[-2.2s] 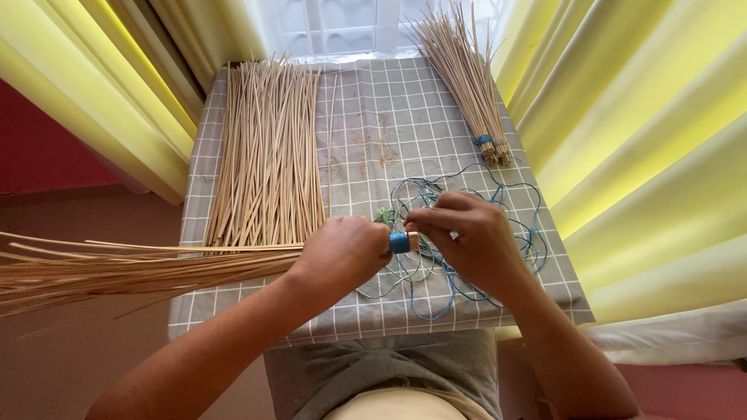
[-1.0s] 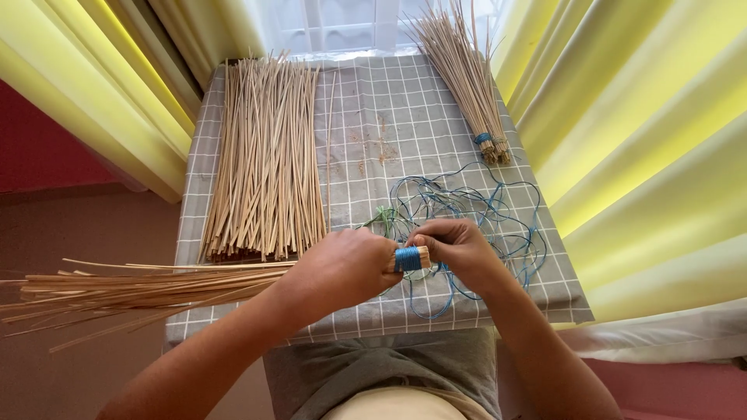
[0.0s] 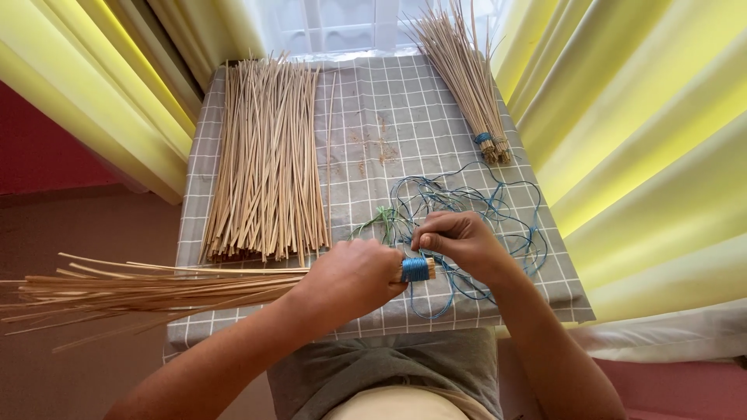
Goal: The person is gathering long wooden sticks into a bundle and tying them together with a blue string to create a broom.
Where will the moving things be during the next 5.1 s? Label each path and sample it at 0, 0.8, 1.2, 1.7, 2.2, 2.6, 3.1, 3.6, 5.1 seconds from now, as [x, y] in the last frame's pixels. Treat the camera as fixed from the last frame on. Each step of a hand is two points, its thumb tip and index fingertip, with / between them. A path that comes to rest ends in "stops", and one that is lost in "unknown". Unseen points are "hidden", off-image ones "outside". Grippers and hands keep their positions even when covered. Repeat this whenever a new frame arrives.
bundle of long wooden sticks: [222, 287] [208, 288] [213, 290] [209, 273] [209, 279] [210, 273] [216, 269] [215, 278] [211, 275]
blue binding string: [414, 270] [392, 234] [403, 247] [399, 240] [398, 262] [413, 272] [416, 278] [416, 278] [409, 264]
left hand: [399, 286]/[388, 290] [388, 251]/[370, 260] [390, 258]/[377, 266] [386, 247]/[371, 252] [373, 268]/[367, 278] [378, 268]/[377, 267] [398, 280]/[388, 274] [426, 299]/[392, 277] [421, 279]/[385, 271]
right hand: [415, 237]/[407, 240] [417, 283]/[417, 272] [431, 272]/[431, 267] [421, 288]/[418, 295] [414, 271]/[407, 276] [416, 246]/[406, 247] [416, 253]/[406, 254] [413, 253]/[407, 258] [414, 270]/[414, 257]

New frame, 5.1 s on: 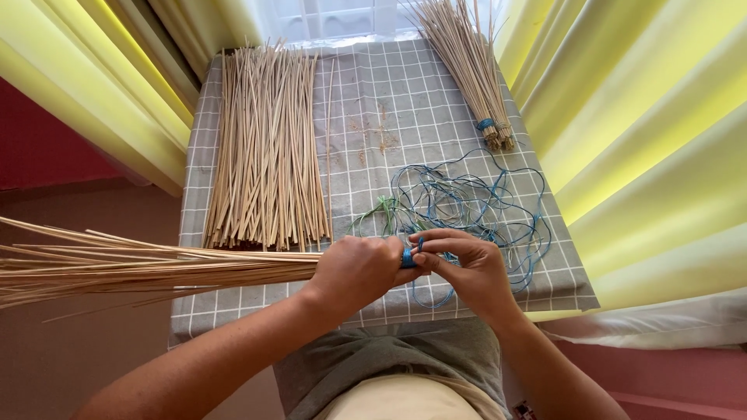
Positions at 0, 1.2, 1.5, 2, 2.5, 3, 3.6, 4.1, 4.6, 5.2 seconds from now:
bundle of long wooden sticks: [210, 268] [217, 265] [218, 265] [219, 279] [217, 278] [215, 290] [217, 285] [223, 296] [237, 299] [241, 312]
left hand: [422, 270]/[386, 262] [392, 243]/[380, 250] [396, 240]/[388, 242] [388, 235]/[391, 237] [398, 233]/[392, 240] [395, 233]/[385, 244] [383, 234]/[399, 225] [365, 241]/[375, 247] [381, 245]/[369, 256] [385, 225]/[381, 247]
right hand: [415, 261]/[414, 248] [408, 266]/[405, 259] [413, 265]/[409, 259] [415, 258]/[410, 253] [414, 249]/[411, 245] [412, 248]/[408, 248] [422, 240]/[416, 243] [415, 247]/[410, 249] [418, 251]/[413, 252] [410, 255]/[407, 258]

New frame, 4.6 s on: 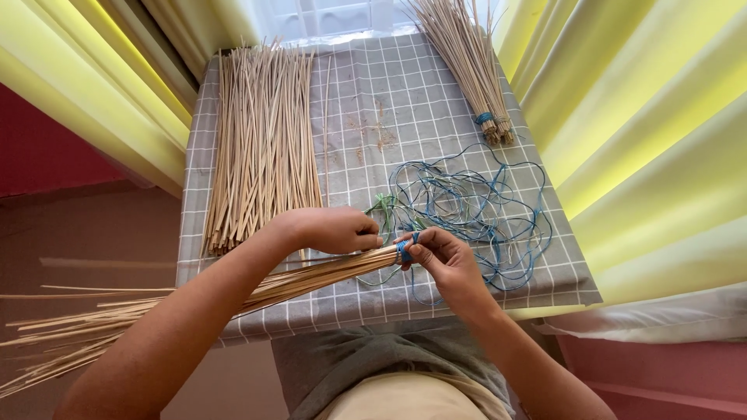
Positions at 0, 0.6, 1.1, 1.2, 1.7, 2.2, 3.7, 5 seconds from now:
bundle of long wooden sticks: [233, 299] [238, 311] [233, 314] [233, 316] [239, 317] [233, 302] [221, 298] [253, 281]
blue binding string: [404, 251] [398, 256] [395, 259] [390, 262] [396, 258] [407, 246] [406, 246] [407, 234]
left hand: [378, 241]/[366, 252] [382, 221]/[379, 243] [383, 237]/[367, 251] [391, 233]/[377, 248] [407, 223]/[387, 240] [397, 259]/[392, 245] [405, 238]/[413, 235] [401, 232]/[404, 231]
right hand: [414, 247]/[410, 248] [406, 251]/[404, 254] [402, 254]/[402, 256] [396, 257]/[398, 258] [401, 258]/[401, 259] [414, 248]/[409, 245] [415, 237]/[409, 235] [407, 221]/[407, 214]

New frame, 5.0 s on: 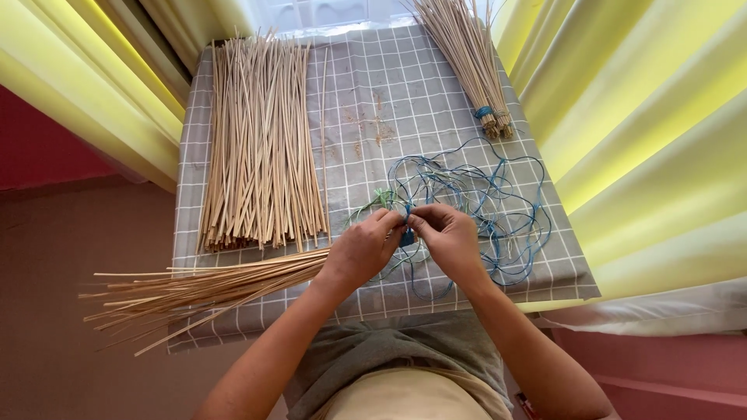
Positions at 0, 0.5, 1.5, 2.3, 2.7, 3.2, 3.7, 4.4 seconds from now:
right hand: [408, 218]/[407, 211] [411, 219]/[408, 214] [400, 216]/[398, 208] [418, 245]/[412, 237] [416, 246]/[412, 239] [404, 245]/[402, 240] [413, 221]/[408, 217] [416, 230]/[416, 221]

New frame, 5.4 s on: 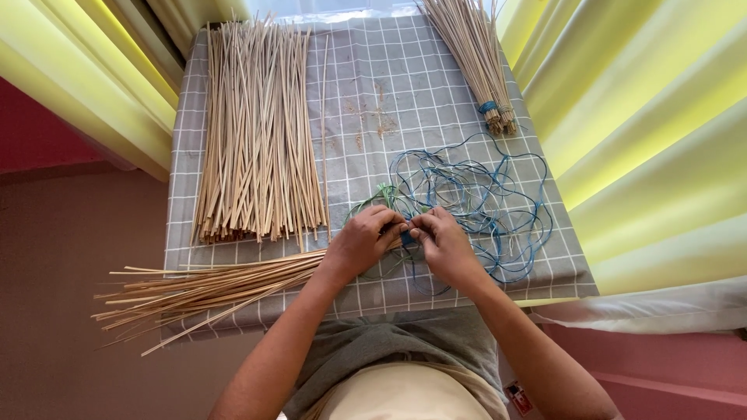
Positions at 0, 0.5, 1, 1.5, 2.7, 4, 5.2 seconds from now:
bundle of long wooden sticks: [254, 279] [253, 279] [254, 280] [251, 280] [253, 276] [258, 296] [442, 30]
blue binding string: [406, 234] [407, 236] [407, 233] [406, 229] [407, 237] [443, 256] [457, 113]
left hand: [403, 227]/[400, 227] [404, 226]/[400, 227] [402, 224]/[399, 228] [404, 225]/[399, 227] [397, 232]/[401, 227] [379, 275]/[380, 253] [378, 252]/[378, 236]
right hand: [413, 230]/[408, 232] [410, 232]/[410, 227] [403, 236]/[409, 231] [408, 232]/[413, 233] [409, 252]/[416, 253] [485, 211]/[461, 224] [442, 76]/[453, 83]

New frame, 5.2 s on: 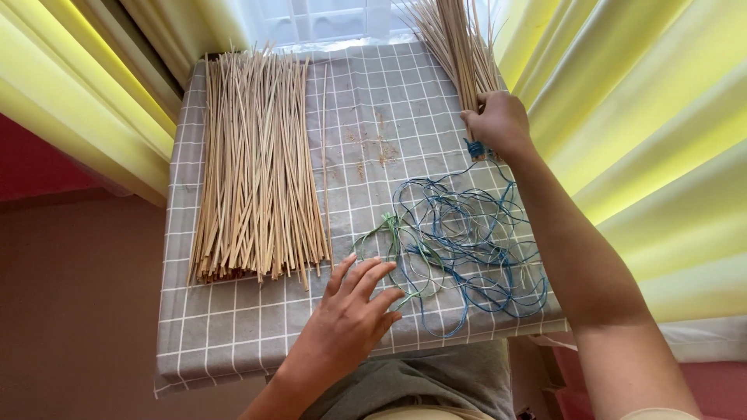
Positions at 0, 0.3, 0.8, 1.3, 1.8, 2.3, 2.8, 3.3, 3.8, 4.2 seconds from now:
bundle of long wooden sticks: [462, 70] [458, 65] [459, 76] [455, 77] [459, 99] stops
blue binding string: [475, 148] hidden hidden hidden [495, 166] stops
single thin wooden stick: [323, 140] [323, 140] [323, 140] [323, 140] [332, 141] [334, 143] [376, 146] [376, 149] [346, 148] [353, 153]
small bunch of wooden sticks: hidden hidden hidden hidden hidden [294, 190] [295, 188] [291, 195] [304, 199] [333, 171]
left hand: [399, 314]/[399, 296] [397, 317]/[399, 299] [394, 321]/[394, 302] [339, 252]/[331, 252] [333, 213]/[319, 215] [352, 245]/[349, 252] [304, 232]/[296, 241] [288, 229]/[282, 229] [302, 233]/[298, 231] [333, 246]/[332, 238]
right hand: [460, 113]/[471, 120] [464, 115]/[464, 118] [471, 117]/[480, 107] [460, 115]/[476, 104] [392, 287]/[390, 283] [382, 263]/[368, 266] [391, 269]/[374, 266] [390, 265]/[372, 264] [361, 262]/[351, 262] [336, 275]/[345, 269]

